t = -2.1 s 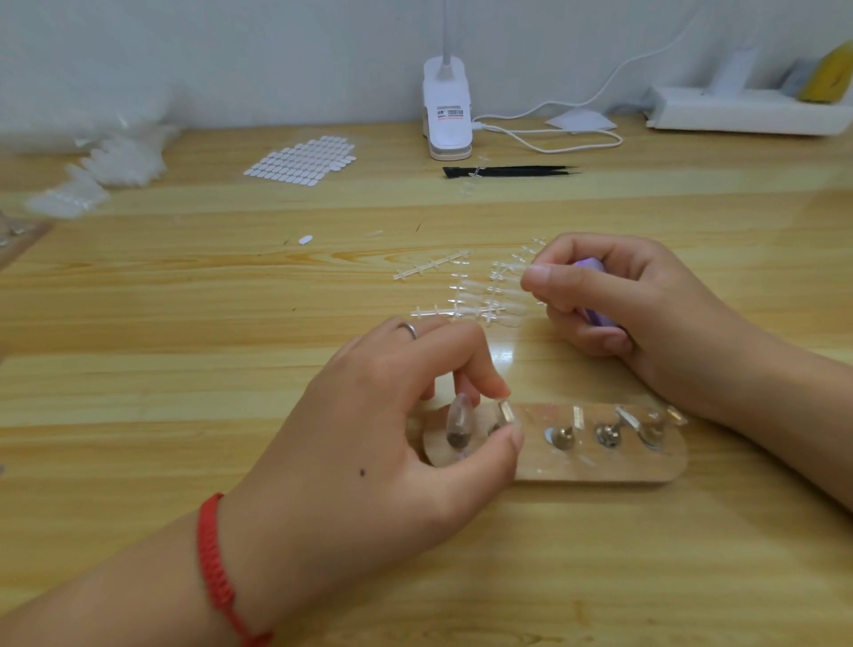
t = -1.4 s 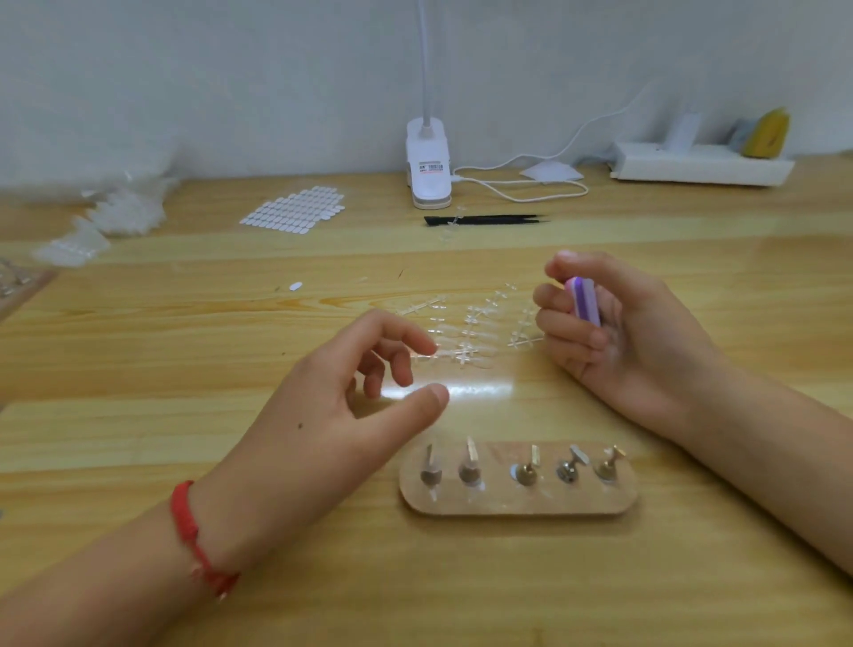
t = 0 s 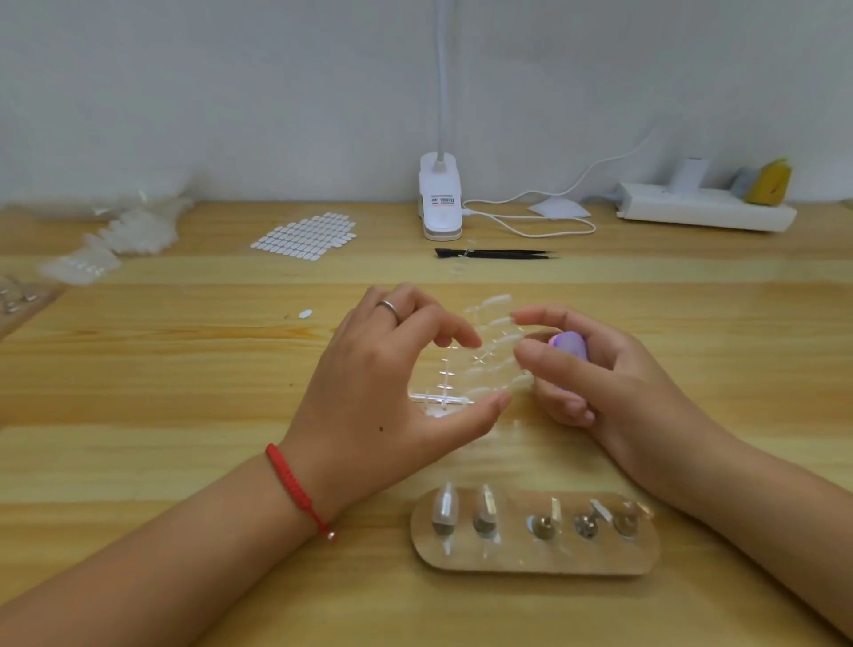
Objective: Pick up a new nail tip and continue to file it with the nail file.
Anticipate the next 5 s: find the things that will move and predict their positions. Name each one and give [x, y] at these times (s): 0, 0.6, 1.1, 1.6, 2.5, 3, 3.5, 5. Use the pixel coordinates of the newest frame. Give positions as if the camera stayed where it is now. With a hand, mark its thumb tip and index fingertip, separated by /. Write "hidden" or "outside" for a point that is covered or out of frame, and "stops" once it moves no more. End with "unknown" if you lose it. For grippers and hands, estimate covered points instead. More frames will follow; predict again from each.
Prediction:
purple and pink nail buffer: [569, 350] [588, 349] [586, 352] [578, 360] [504, 373] [514, 368] [511, 371] [503, 376]
clear plastic strip of nail tips: [488, 347] [532, 342] [525, 344] [520, 356] hidden hidden [484, 405] [484, 405]
clear nail tip: hidden [493, 352] [495, 359] [490, 361] [493, 345] [497, 361] [495, 371] [489, 367]
left hand: [507, 390]/[477, 342] [502, 354]/[490, 350] [500, 363]/[495, 363] [487, 361]/[476, 381] [508, 344]/[482, 364] [497, 369]/[492, 377] [498, 368]/[489, 387] [489, 363]/[481, 385]
right hand: [526, 355]/[503, 321] [521, 356]/[522, 340] [526, 372]/[518, 350] [506, 388]/[504, 356] [520, 364]/[481, 335] [534, 354]/[494, 327] [527, 356]/[488, 330] [519, 366]/[484, 342]

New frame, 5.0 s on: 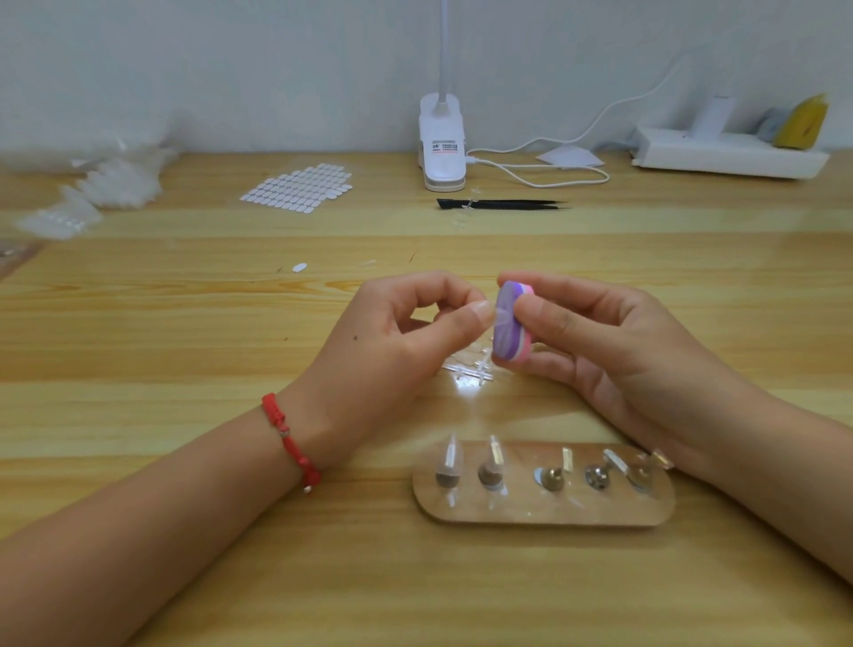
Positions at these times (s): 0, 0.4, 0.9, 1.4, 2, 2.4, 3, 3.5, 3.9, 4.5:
purple and pink nail buffer: [512, 321] [508, 330] [515, 308] [512, 315] [525, 301] [503, 335] [512, 322] [515, 318] [500, 335] [510, 313]
clear nail tip: [497, 312] [499, 298] [498, 296] [498, 297] [504, 300] [494, 292] [512, 304] [504, 306] [494, 289] [493, 294]
left hand: [497, 307]/[488, 332] [504, 299]/[495, 320] [507, 296]/[499, 314] [505, 298]/[500, 315] [511, 302]/[504, 320] [504, 294]/[502, 313] [523, 300]/[506, 322] [510, 300]/[501, 321] [494, 287]/[493, 309] [514, 300]/[490, 322]
right hand: [530, 310]/[491, 286] [528, 316]/[492, 288] [540, 296]/[506, 279] [535, 309]/[500, 288] [541, 293]/[515, 273] [524, 313]/[492, 291] [531, 306]/[501, 282] [538, 312]/[501, 284] [522, 325]/[495, 296] [536, 304]/[509, 280]

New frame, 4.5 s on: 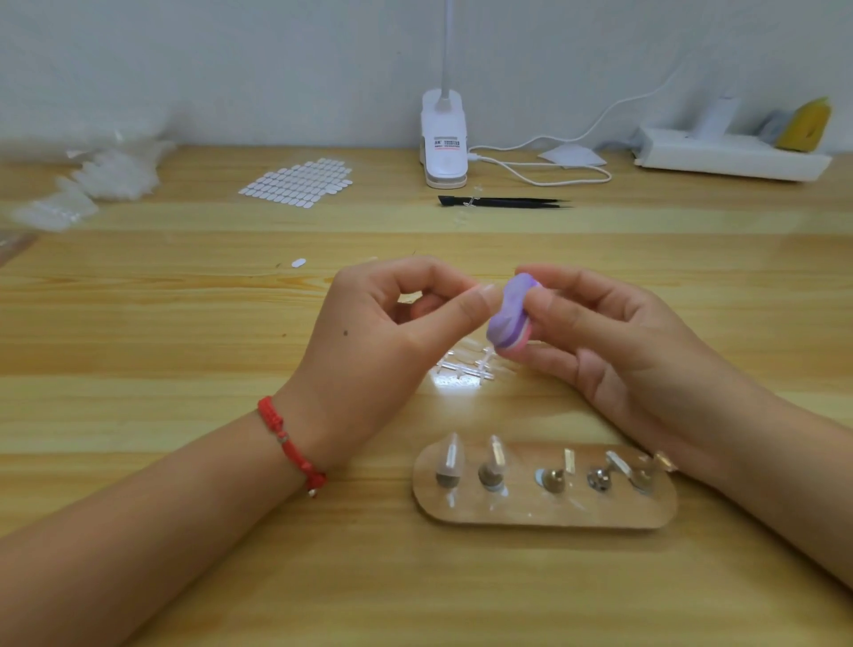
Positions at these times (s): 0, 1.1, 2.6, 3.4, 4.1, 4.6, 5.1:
purple and pink nail buffer: [513, 312] [503, 316] [514, 302] [499, 326] [507, 318] [517, 307] [518, 305]
left hand: [518, 299]/[492, 321] [497, 278]/[489, 301] [498, 279]/[493, 306] [485, 277]/[482, 305] [488, 283]/[486, 318] [496, 289]/[494, 321] [500, 289]/[499, 315]
right hand: [540, 303]/[512, 279] [536, 312]/[506, 278] [546, 295]/[511, 264] [526, 309]/[493, 281] [533, 305]/[512, 284] [540, 302]/[515, 285] [545, 294]/[519, 276]

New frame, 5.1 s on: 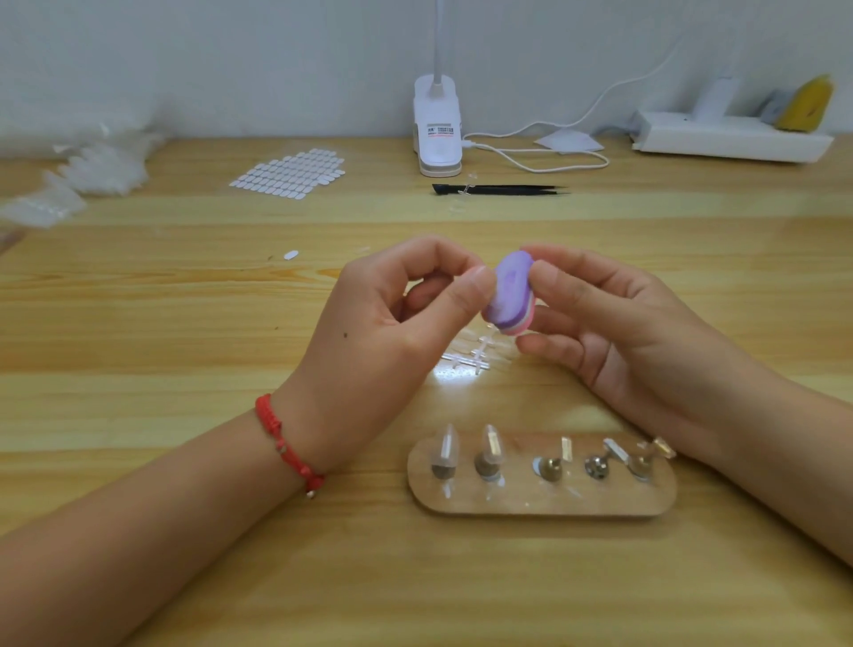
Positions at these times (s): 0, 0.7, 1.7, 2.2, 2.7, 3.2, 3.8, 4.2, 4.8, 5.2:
purple and pink nail buffer: [512, 292] [502, 315] [509, 301] [513, 295] [513, 288] [500, 317] [517, 282] [490, 327] [506, 298] [497, 319]
clear nail tip: [493, 283] [500, 287] [499, 285] [500, 285] [485, 268] [492, 281] [497, 288] [482, 274] [490, 284] [486, 283]
left hand: [494, 276]/[493, 303] [498, 279]/[497, 306] [501, 279]/[497, 309] [498, 279]/[498, 306] [487, 251]/[484, 279] [496, 265]/[491, 290] [497, 274]/[485, 313] [484, 262]/[472, 298] stops
right hand: [539, 279]/[513, 262] [529, 299]/[504, 277] [537, 294]/[509, 273] [534, 294]/[511, 273] [547, 274]/[527, 257] [524, 302]/[514, 283] [540, 276]/[520, 230] [520, 304]/[507, 262] [534, 285]/[512, 249] [534, 292]/[503, 247]

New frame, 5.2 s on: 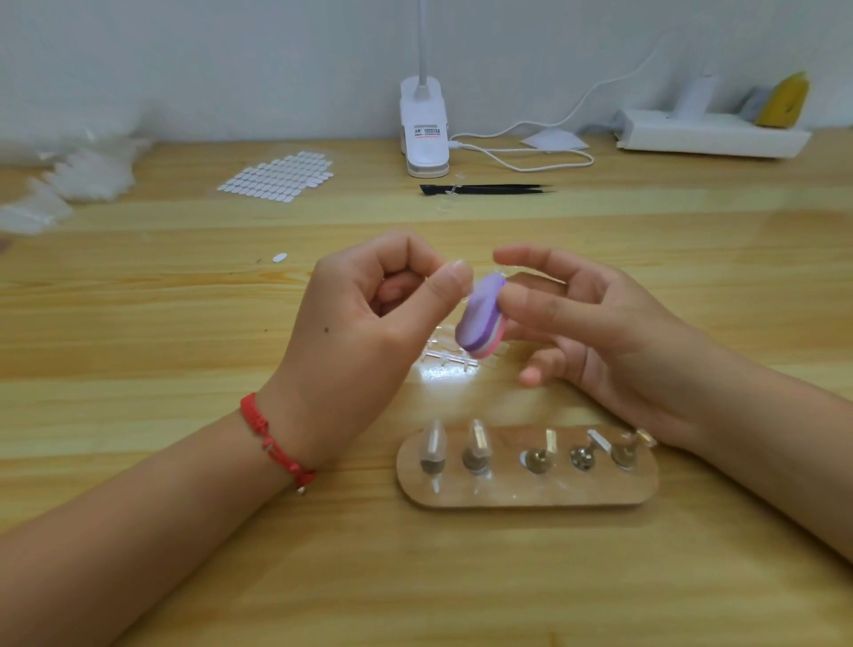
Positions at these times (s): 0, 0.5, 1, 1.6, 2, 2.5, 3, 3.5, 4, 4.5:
purple and pink nail buffer: [482, 315] [486, 308] [512, 315] [547, 324] [564, 318] [568, 318] [568, 319] [565, 320] [564, 320] [587, 307]
clear nail tip: [471, 280] [475, 282] [487, 273] [495, 281] [492, 280] [561, 437] [557, 442] [551, 442] [547, 442] [540, 439]
left hand: [471, 261]/[456, 300] [474, 264]/[473, 296] [478, 262]/[493, 279] [507, 308]/[502, 267] [512, 300]/[506, 271] [583, 477]/[575, 417] [584, 478]/[574, 414] [568, 476]/[547, 423] [563, 465]/[548, 455] [571, 490]/[554, 427]
right hand: [517, 288]/[487, 244] [513, 289]/[486, 241] [496, 293]/[505, 299] [502, 295]/[497, 318] [508, 274]/[495, 300] [513, 268]/[499, 299] [521, 270]/[501, 302] [507, 269]/[498, 300] [509, 273]/[498, 303] [553, 252]/[534, 275]

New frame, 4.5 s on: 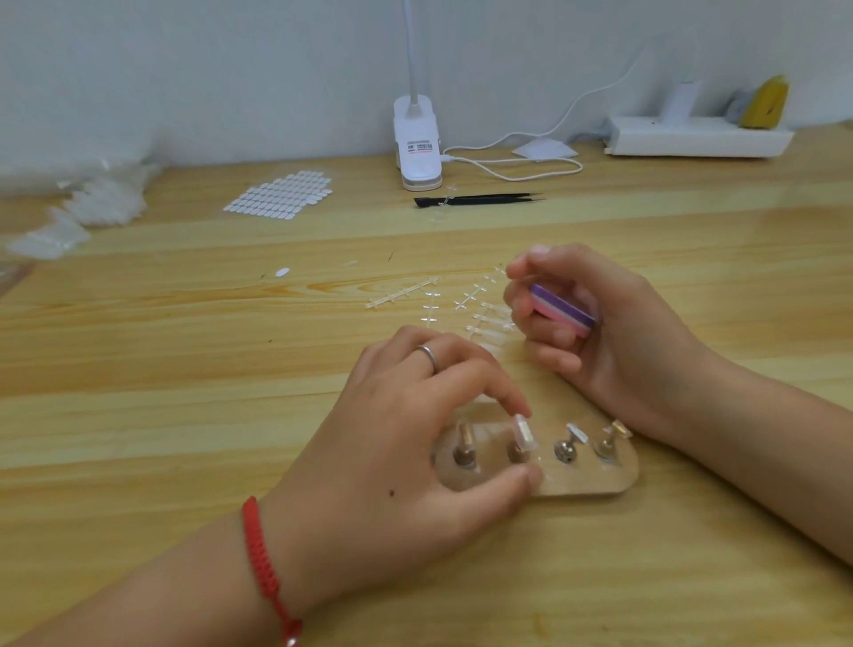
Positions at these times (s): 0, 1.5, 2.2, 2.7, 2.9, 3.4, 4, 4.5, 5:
purple and pink nail buffer: [562, 310] [575, 302] hidden hidden hidden [543, 304] [478, 304] [480, 325] [483, 332]
clear plastic strip of nail tips: [489, 320] [488, 316] [486, 261] [481, 268] [478, 274] [442, 287] stops
clear nail tip: hidden hidden [465, 298] [473, 313] [476, 316] [436, 273] [466, 300] [467, 312] [471, 319]
left hand: [550, 479]/[536, 422] [471, 356]/[470, 319] [463, 304]/[470, 294] [472, 318]/[477, 329] [476, 323]/[473, 340] [437, 277]/[422, 311] [463, 302]/[464, 314] [466, 308]/[468, 326] [477, 321]/[472, 341]
right hand: [529, 259]/[512, 281] [538, 260]/[534, 273] [490, 292]/[477, 308] [486, 303]/[491, 337] [481, 310]/[489, 342] [509, 270]/[478, 258] [492, 311]/[465, 265] [477, 329]/[457, 276] [474, 341]/[458, 288]

